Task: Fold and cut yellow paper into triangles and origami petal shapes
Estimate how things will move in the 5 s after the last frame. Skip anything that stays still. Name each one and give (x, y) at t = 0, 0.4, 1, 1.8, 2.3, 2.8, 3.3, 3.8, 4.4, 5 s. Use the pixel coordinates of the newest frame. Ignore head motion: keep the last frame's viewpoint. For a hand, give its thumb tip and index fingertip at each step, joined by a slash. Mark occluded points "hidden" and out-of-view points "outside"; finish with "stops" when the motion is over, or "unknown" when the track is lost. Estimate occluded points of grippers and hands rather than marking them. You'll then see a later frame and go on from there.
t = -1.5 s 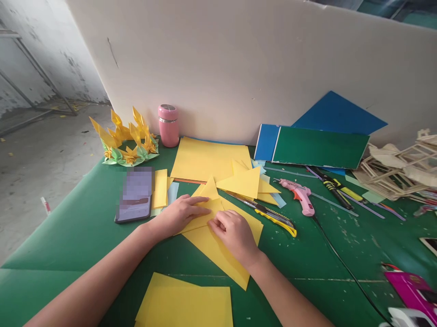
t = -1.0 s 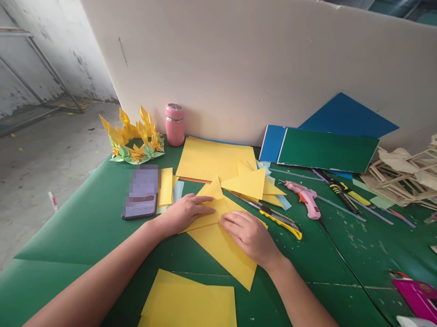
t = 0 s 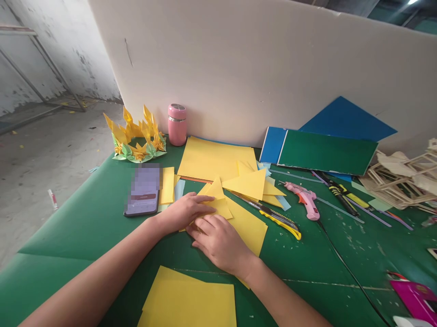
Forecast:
yellow utility knife: (276, 218) (276, 218) (276, 218) (276, 218) (270, 212) (259, 214) (259, 217) (257, 216) (259, 218) (251, 221)
left hand: (202, 215)/(213, 216) (202, 217)/(213, 215) (180, 200)/(179, 188) (197, 206)/(208, 212) (209, 221)/(213, 204) (206, 223)/(216, 212) (203, 210)/(211, 213) stops
right hand: (191, 241)/(185, 228) (183, 244)/(176, 233) (184, 244)/(175, 233) (231, 225)/(223, 227) (264, 209)/(260, 203) (259, 215)/(249, 206) (246, 215)/(234, 210) (246, 214)/(233, 210) (247, 218)/(234, 214) (241, 221)/(228, 215)

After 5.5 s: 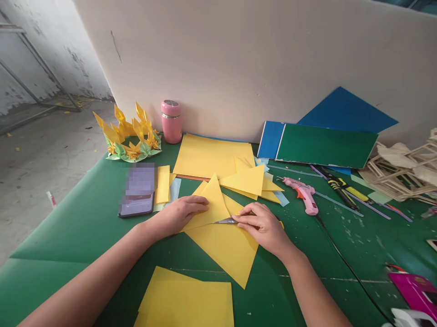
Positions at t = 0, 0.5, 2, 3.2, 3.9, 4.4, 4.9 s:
yellow utility knife: (247, 221) (241, 223) (240, 225) (242, 220) (228, 229) (218, 233) (209, 237)
left hand: (199, 209)/(211, 211) (198, 209)/(211, 211) (200, 207)/(209, 211) (193, 207)/(200, 214) stops
right hand: (238, 220)/(230, 217) (234, 221)/(224, 220) (240, 224)/(229, 222) (236, 215)/(225, 211) (223, 231)/(214, 230) (216, 233)/(204, 233) (209, 237)/(198, 236)

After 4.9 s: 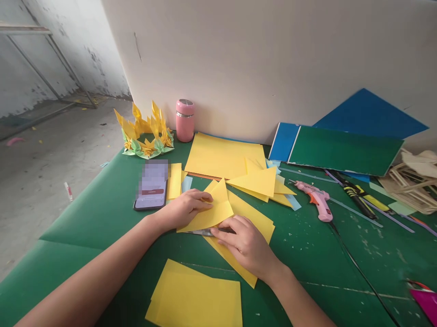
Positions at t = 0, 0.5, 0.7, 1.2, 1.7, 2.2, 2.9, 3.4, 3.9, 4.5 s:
yellow utility knife: (222, 233) (215, 241) (250, 220) (281, 215) (291, 222) stops
folded yellow paper triangle: (218, 203) (219, 204) (219, 198) (224, 207) (224, 204) (246, 180) (264, 178) stops
yellow rectangular paper offcut: hidden hidden hidden (212, 225) (213, 225) (208, 273) (198, 290) stops
yellow paper sheet: (236, 258) (236, 258) (236, 258) (236, 258) (236, 258) (236, 258) (231, 232) (229, 231) (238, 228) (233, 221)
left hand: (202, 204)/(212, 211) (204, 205)/(213, 210) (209, 220)/(214, 208) (209, 227)/(218, 202) (206, 221)/(217, 219) (221, 263)/(214, 238) (219, 257)/(232, 221) (219, 246)/(221, 221) (217, 232)/(224, 223) (215, 221)/(216, 220)
right hand: (219, 234)/(208, 232) (218, 243)/(207, 241) (250, 223)/(238, 218) (263, 210)/(254, 203) (229, 199)/(214, 192) (276, 179)/(266, 179) (234, 202)/(225, 189) (230, 210)/(217, 194) (242, 205)/(250, 179) (245, 194)/(243, 193)

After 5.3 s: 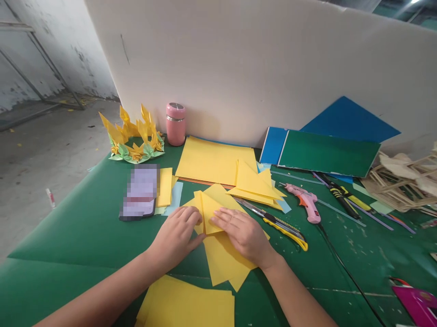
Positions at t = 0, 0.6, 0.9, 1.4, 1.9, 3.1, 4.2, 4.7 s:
yellow paper sheet: (217, 237) (216, 243) (216, 244) (216, 247) (216, 247) stops
left hand: (203, 230)/(202, 226) (203, 238)/(202, 223) (203, 243)/(204, 220) (206, 245)/(205, 215) (207, 246)/(205, 215) (207, 247)/(205, 217) (206, 246)/(205, 217) (211, 245)/(205, 217)
right hand: (229, 225)/(211, 222) (220, 238)/(205, 234) (219, 242)/(205, 236) (219, 244)/(204, 240) (219, 244)/(204, 241) (218, 246)/(206, 245) stops

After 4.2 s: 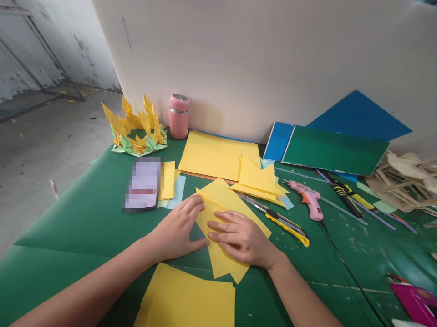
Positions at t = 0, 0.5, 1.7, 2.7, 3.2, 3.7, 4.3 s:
yellow paper sheet: (217, 242) (218, 244) (217, 244) (220, 238) (219, 237) (224, 230) (224, 230)
left hand: (208, 239)/(207, 211) (213, 238)/(207, 210) (210, 237)/(208, 211) (210, 238)/(204, 222) (209, 237)/(205, 220) stops
right hand: (219, 241)/(208, 239) (220, 239)/(208, 239) (220, 239)/(207, 237) (214, 206)/(198, 191) (214, 204)/(198, 189) (249, 220)/(229, 211) (250, 221)/(253, 227)

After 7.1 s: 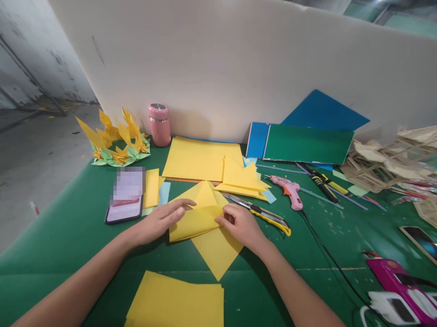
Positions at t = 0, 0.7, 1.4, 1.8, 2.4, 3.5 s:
left hand: (188, 210)/(195, 206) (190, 226)/(194, 227) (189, 227)/(199, 225) stops
right hand: (217, 217)/(229, 224) (216, 219)/(224, 222) (217, 219)/(223, 216) (223, 219)/(221, 225) (232, 224)/(217, 226) (206, 240)/(198, 239)

